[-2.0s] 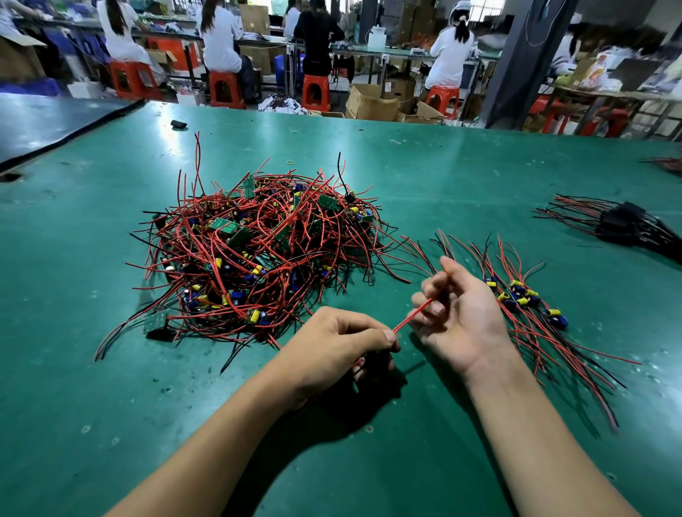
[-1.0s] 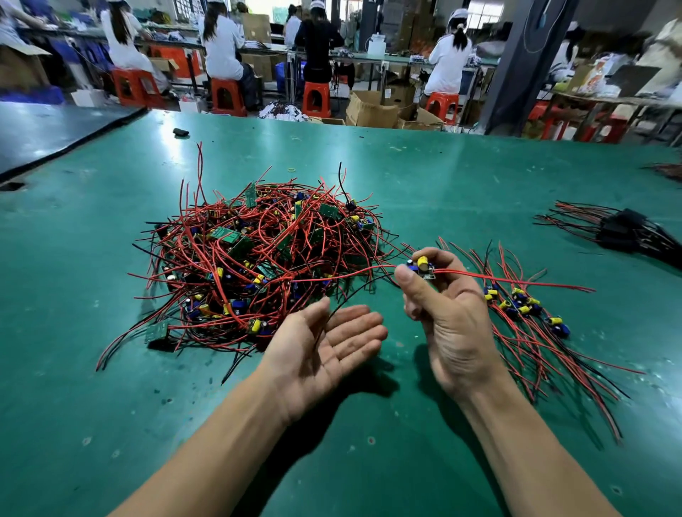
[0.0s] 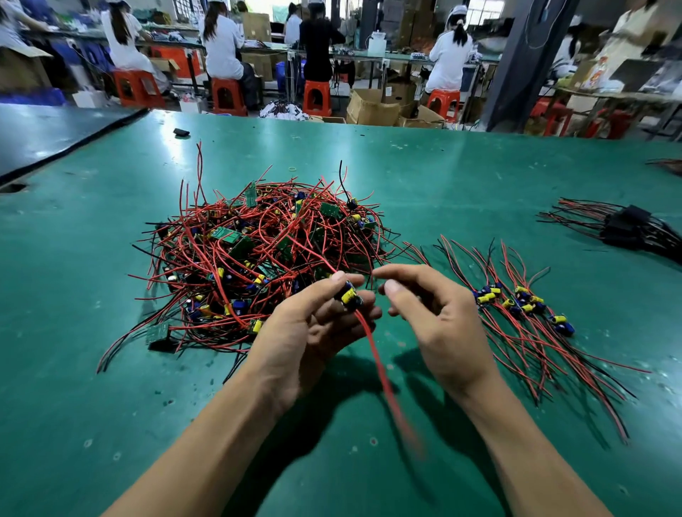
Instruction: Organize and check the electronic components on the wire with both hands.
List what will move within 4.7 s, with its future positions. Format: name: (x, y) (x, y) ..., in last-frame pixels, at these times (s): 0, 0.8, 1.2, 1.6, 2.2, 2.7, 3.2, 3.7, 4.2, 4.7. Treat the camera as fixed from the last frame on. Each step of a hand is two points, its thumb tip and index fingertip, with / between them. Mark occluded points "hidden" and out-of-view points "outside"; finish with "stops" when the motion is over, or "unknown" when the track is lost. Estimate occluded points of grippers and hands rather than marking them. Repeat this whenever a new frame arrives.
red wire with small circuit board: (350, 297) (368, 348) (373, 355) (377, 367) (374, 367) (375, 356) (375, 366) (360, 322) (383, 302) (412, 305)
left hand: (346, 280)/(367, 283) (369, 326)/(384, 328) (376, 331)/(392, 339) (394, 345)/(401, 356) (390, 337)/(395, 358) (381, 334)/(389, 353) (395, 339)/(396, 361) (337, 281)/(375, 304) (339, 279)/(366, 289) (272, 263)/(306, 278)
right hand: (388, 287)/(374, 274) (359, 306)/(362, 334) (367, 314)/(349, 322) (400, 283)/(385, 293) (422, 261)/(398, 281) (368, 314)/(359, 326) (435, 265)/(424, 284) (442, 255)/(414, 282) (369, 304)/(384, 288) (389, 305)/(395, 290)

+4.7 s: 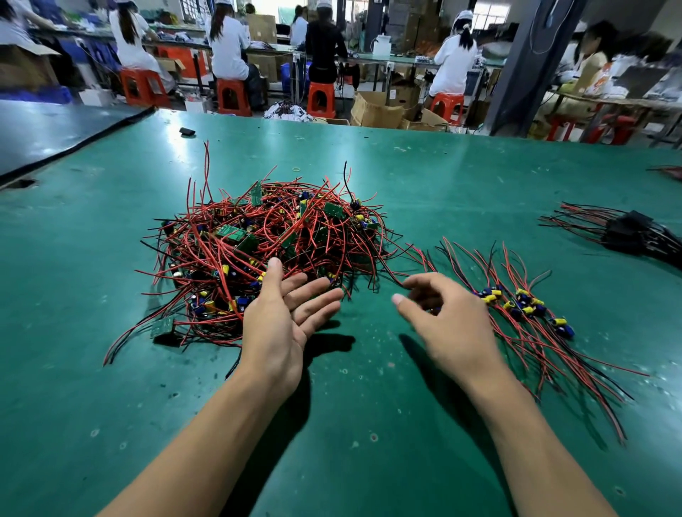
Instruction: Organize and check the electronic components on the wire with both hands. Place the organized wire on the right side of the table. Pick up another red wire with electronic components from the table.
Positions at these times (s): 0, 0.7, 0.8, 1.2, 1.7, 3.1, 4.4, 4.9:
red wire with small circuit board: (413, 303) (454, 308) stops
red wire with small circuit board: hidden hidden hidden (285, 287) (321, 293) (409, 336) (379, 348) (383, 346)
left hand: (276, 260)/(309, 276) (251, 260)/(304, 277) (261, 273)/(303, 279) (301, 289)/(336, 303) (355, 293)/(379, 333) (425, 342)/(417, 344) (383, 326)/(399, 333) (391, 329)/(402, 328)
right hand: (390, 304)/(397, 289) (376, 312)/(376, 310) (376, 312)/(375, 311) (371, 309)/(369, 307) (369, 295)/(362, 296) (426, 259)/(413, 269) (373, 310)/(378, 309) (376, 308)/(375, 304)

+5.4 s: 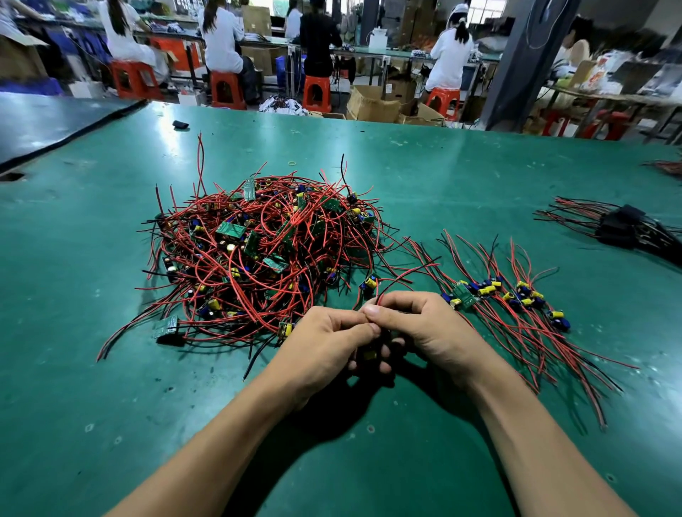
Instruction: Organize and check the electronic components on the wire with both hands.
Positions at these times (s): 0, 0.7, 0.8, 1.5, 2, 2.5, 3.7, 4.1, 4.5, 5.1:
red wire with small circuit board: (372, 350) (374, 359) (373, 359) (363, 342) (365, 345) (371, 359) (359, 332) (481, 230) (366, 294) (370, 332)
left hand: (376, 327)/(391, 343) (389, 337)/(399, 352) (389, 336)/(397, 351) (374, 314)/(386, 329) (377, 317)/(389, 336) (393, 330)/(396, 350) (374, 290)/(361, 272) (352, 267)/(368, 282) (362, 276)/(382, 287) (379, 302)/(387, 317)
right hand: (364, 309)/(364, 321) (408, 262)/(413, 293) (414, 259)/(413, 286) (418, 253)/(391, 279) (371, 285)/(361, 305) (431, 259)/(423, 275) (362, 324)/(349, 312) (495, 242)/(489, 228) (365, 314)/(367, 286) (378, 288)/(369, 301)

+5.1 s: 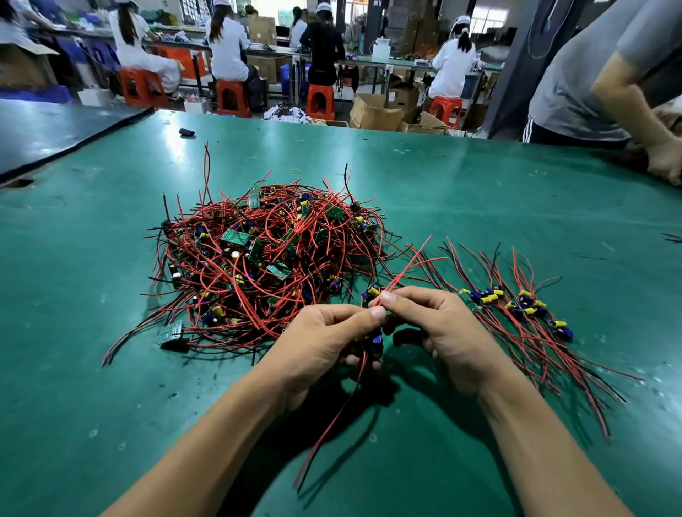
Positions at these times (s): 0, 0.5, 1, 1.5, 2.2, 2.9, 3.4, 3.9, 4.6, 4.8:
red wire with small circuit board: (372, 341) (369, 353) (362, 361) (372, 376) (362, 357) (375, 377) (371, 320) (373, 305) hidden hidden
red wire with small circuit board: (372, 294) (372, 294) (372, 294) (372, 294) (372, 294) (372, 294) (372, 294) (371, 298) (370, 303) (373, 316)
left hand: (380, 312)/(389, 327) (379, 327)/(394, 341) (374, 337)/(387, 347) (391, 356)/(398, 373) (372, 325)/(385, 339) (395, 354)/(404, 372) (339, 272)/(380, 295) (310, 285)/(346, 314) (363, 336)/(362, 316) (351, 331)/(354, 319)
right hand: (380, 298)/(371, 310) (370, 306)/(361, 318) (363, 321)/(352, 325) (406, 289)/(394, 296) (404, 272)/(382, 292) (432, 272)/(422, 290) (444, 258)/(405, 281) (364, 299)/(370, 289) (414, 289)/(411, 279) (403, 303)/(400, 299)

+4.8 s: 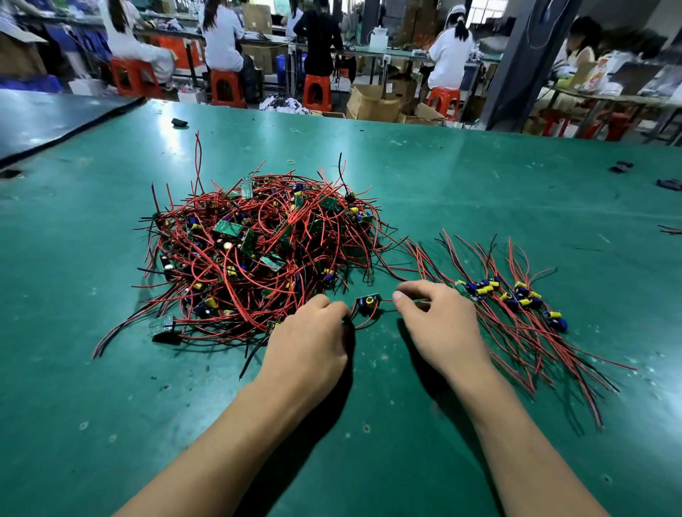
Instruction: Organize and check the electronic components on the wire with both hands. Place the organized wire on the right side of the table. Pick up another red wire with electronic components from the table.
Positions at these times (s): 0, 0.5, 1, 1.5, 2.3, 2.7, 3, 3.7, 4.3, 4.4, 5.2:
red wire with small circuit board: (368, 305) (369, 314) (368, 267) (365, 319) (367, 308) (368, 314) (370, 318) (360, 339) (364, 349) (366, 351) (356, 335)
left hand: (345, 320)/(349, 309) (353, 314)/(347, 320) (356, 292)/(356, 308) (369, 319)/(366, 325) (364, 312)/(358, 291) (375, 326)/(378, 295) (374, 313)/(378, 315) (368, 311)/(387, 319) (381, 324)/(388, 334) (383, 326)/(390, 336) (364, 310)/(377, 324)
right hand: (398, 292)/(395, 288) (412, 284)/(409, 280) (411, 278)/(389, 255) (370, 315)/(358, 291) (363, 304)/(361, 295) (373, 286)/(371, 301) (371, 280)/(370, 307) (354, 299)/(348, 305) (415, 259)/(397, 277) (420, 254)/(403, 274) (382, 271)/(366, 293)

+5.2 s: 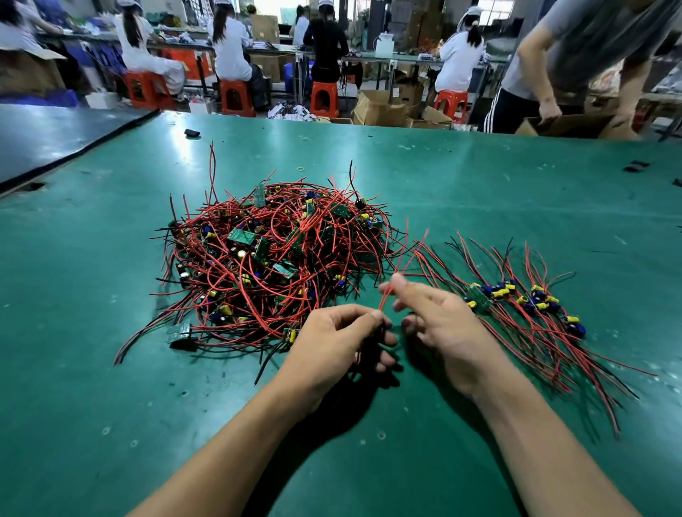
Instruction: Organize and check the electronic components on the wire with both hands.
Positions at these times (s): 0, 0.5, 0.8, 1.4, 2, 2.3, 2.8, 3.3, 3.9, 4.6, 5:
red wire with small circuit board: (370, 341) (384, 367) (386, 369) (377, 333) (370, 297) (376, 285) (349, 270) (385, 324) (385, 344) (380, 362) (377, 367)
left hand: (378, 316)/(390, 331) (401, 339)/(410, 352) (403, 344)/(409, 358) (377, 303)/(375, 297) (347, 274)/(375, 281) (375, 299)/(380, 278) (335, 268)/(361, 262) (373, 307)/(396, 310) (377, 328)/(403, 340) (395, 339)/(400, 356) (395, 345)/(402, 364)
right hand: (395, 278)/(379, 299) (442, 267)/(427, 281) (445, 271)/(453, 286) (375, 300)/(361, 293) (383, 295)/(369, 284) (390, 291)/(385, 278) (396, 296)/(384, 271) (381, 299)/(369, 297) (372, 313)/(362, 316) (392, 286)/(389, 300) (421, 268)/(416, 295)

